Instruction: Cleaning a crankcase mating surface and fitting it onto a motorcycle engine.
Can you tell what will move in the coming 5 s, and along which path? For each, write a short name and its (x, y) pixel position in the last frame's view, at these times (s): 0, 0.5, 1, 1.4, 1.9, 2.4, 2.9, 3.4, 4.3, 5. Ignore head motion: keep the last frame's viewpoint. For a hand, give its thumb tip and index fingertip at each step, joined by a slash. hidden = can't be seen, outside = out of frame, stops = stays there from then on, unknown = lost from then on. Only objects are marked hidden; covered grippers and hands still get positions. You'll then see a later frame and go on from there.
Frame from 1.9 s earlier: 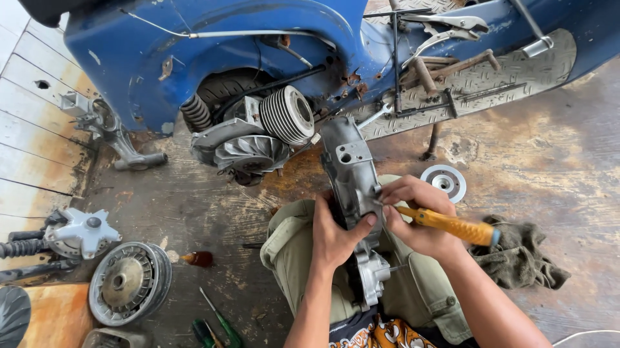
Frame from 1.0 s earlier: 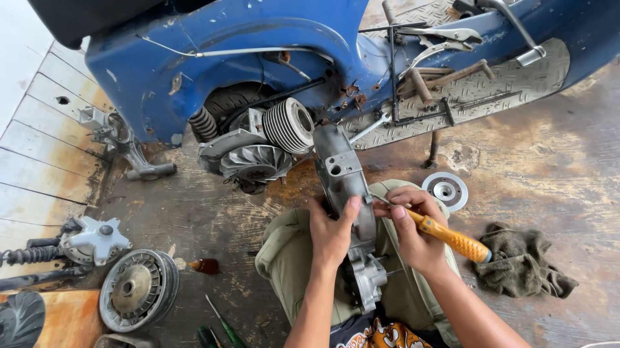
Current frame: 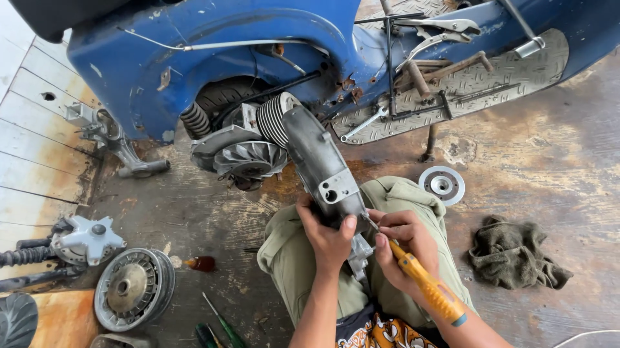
gray aluminum crankcase half: (329, 184) (329, 185) (328, 186) (327, 187) (326, 190) (327, 187) (325, 186) (326, 187) (328, 199) (335, 200)
yellow-handled screwdriver: (415, 270) (407, 274) (407, 278) (411, 271) (407, 262) (402, 258) (427, 262) (416, 263) (416, 234) (413, 239)
left hand: (353, 218)/(317, 193) (349, 219)/(318, 195) (351, 219)/(319, 197) (351, 219)/(318, 196) (360, 219)/(321, 199) (355, 219)/(319, 199) (348, 219)/(317, 196) (348, 221)/(316, 195) (325, 215)/(315, 194) (327, 213)/(317, 194)
right hand: (376, 240)/(388, 237) (370, 236)/(385, 239) (372, 235)/(389, 243) (372, 233)/(387, 239) (371, 220)/(374, 226) (367, 215)/(372, 223) (388, 228)/(406, 237) (376, 228)/(388, 232) (373, 222)/(377, 214) (361, 216)/(368, 217)

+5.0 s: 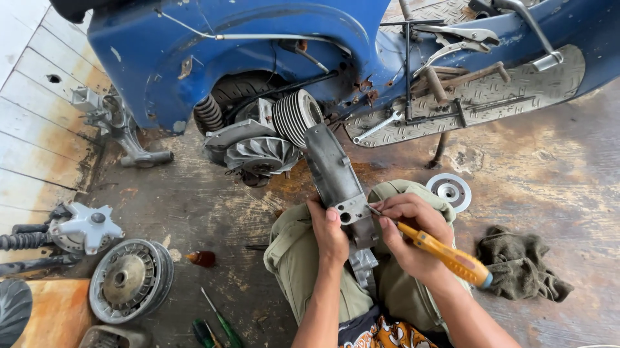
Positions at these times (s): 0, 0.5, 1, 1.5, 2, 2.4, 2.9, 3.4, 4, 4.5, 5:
yellow-handled screwdriver: (430, 245) (433, 245) (435, 236) (430, 242) (426, 242) (430, 243) (421, 260) (406, 266) (430, 242) (424, 240) (428, 244)
right hand: (377, 218)/(384, 220) (380, 217)/(386, 219) (376, 219)/(379, 220) (375, 220)/(381, 221) (372, 220)/(373, 221) (380, 222)/(382, 224) (372, 233)/(377, 229) (363, 233)/(368, 228) (389, 218)/(392, 215) (391, 211)/(388, 211) (390, 221)/(390, 216)

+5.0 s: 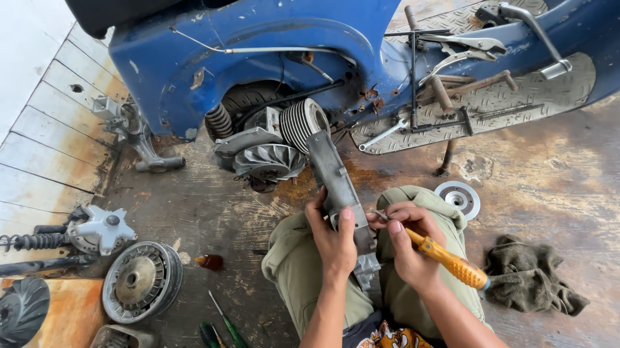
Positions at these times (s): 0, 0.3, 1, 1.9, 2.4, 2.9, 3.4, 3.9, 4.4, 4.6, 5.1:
gray aluminum crankcase half: (345, 205) (345, 200) (375, 196) (376, 205) stops
yellow-handled screwdriver: (432, 248) (438, 242) (500, 252) (458, 276) (450, 278) (452, 280) (450, 282) (445, 283) (456, 277) (456, 272) (442, 279)
left hand: (349, 213)/(330, 192) (350, 219)/(334, 192) (390, 223)/(381, 184) (383, 233)/(381, 203) stops
right hand: (394, 225)/(394, 220) (391, 225)/(394, 218) (445, 225)/(453, 225) (418, 235)/(424, 238) (412, 241)/(416, 242) (413, 241)/(416, 243) (410, 244)/(414, 246) (406, 247)/(410, 248) (423, 234)/(428, 237) (424, 232)/(428, 236) (403, 244)/(408, 246)

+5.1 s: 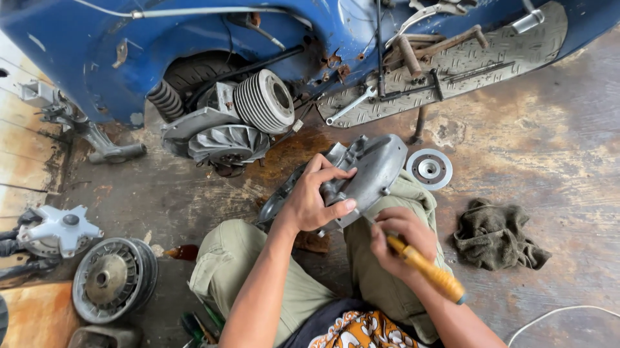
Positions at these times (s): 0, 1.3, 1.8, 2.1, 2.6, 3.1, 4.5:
yellow-handled screwdriver: (415, 258) (407, 254) (410, 249) (414, 247) (407, 251) (420, 246) (440, 211)
left hand: (355, 209)/(353, 180) (357, 190)/(354, 172) (357, 189)/(354, 172) (356, 190)/(352, 172) (355, 188)/(353, 171) (354, 190)/(351, 174) (352, 200)/(347, 164)
right hand: (375, 225)/(380, 227) (364, 226)/(368, 226) (366, 221)/(370, 222) (371, 220)/(375, 222) (363, 225)/(367, 225) (376, 219)/(380, 221) (413, 177)/(401, 170)

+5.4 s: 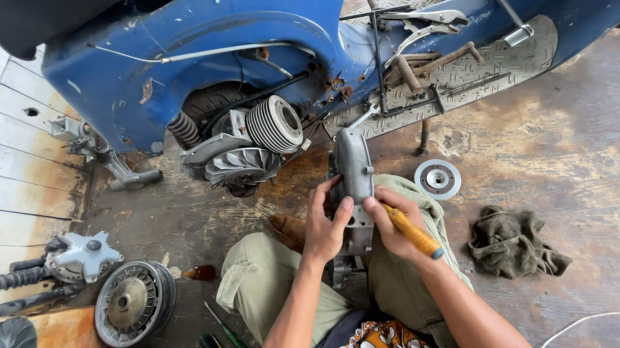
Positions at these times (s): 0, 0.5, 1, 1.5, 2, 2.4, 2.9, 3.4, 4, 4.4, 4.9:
gray aluminum crankcase half: (351, 198) (343, 200) (341, 190) (339, 182) (339, 182) (339, 180) (338, 181) (338, 184) stops
yellow-handled screwdriver: (405, 224) (403, 235) (421, 228) (430, 226) (433, 228) (419, 229) (419, 232) (430, 232) (420, 232) (424, 229) (417, 221)
left hand: (353, 199)/(341, 173) (343, 205)/(325, 175) (368, 223)/(326, 182) (374, 225)/(333, 188) (372, 224)/(331, 189) (370, 223)/(329, 189) (368, 224)/(328, 189) (367, 224)/(328, 190) (364, 223)/(327, 190) (361, 222)/(323, 188) (353, 218)/(322, 186)
right hand: (367, 199)/(369, 212) (363, 216)/(361, 212) (386, 206)/(373, 199) (394, 219)/(393, 216) (393, 216)/(391, 217) (383, 219)/(385, 220) (380, 221)/(382, 221) (389, 216)/(390, 218) (385, 206)/(387, 203) (382, 217)/(385, 217) (378, 214)/(379, 216)

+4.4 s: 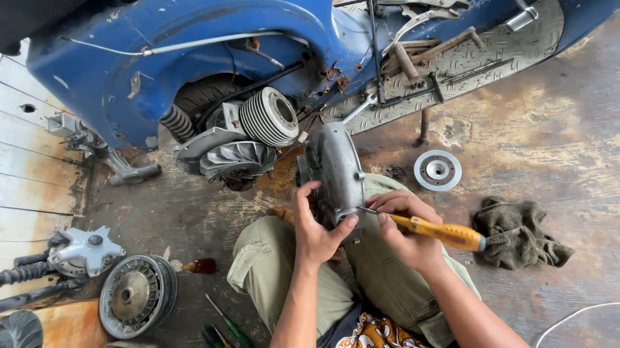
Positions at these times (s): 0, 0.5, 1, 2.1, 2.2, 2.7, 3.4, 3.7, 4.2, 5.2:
gray aluminum crankcase half: (334, 181) (333, 184) (331, 184) (327, 190) (324, 189) (311, 180) (341, 193) (358, 201) (359, 206) (359, 213)
yellow-handled screwdriver: (423, 226) (416, 218) (415, 229) (418, 214) (405, 216) (418, 208) (461, 193) (469, 192) (495, 184) (473, 185)
left hand: (359, 219)/(320, 184) (350, 215)/(319, 182) (344, 203)/(315, 175) (343, 180)/(310, 170) (340, 175)/(307, 167) (344, 163)/(290, 152) (381, 180)/(363, 148) (392, 190)/(370, 153) (409, 220)/(367, 165) (390, 223)/(367, 189)
right hand: (380, 214)/(382, 214) (375, 211)/(377, 212) (372, 224)/(375, 223) (376, 205)/(376, 204) (362, 210)/(366, 206) (402, 189)/(388, 178) (457, 174)/(439, 172) (463, 175)/(449, 175) (471, 178)/(462, 181) (444, 179)/(444, 180)

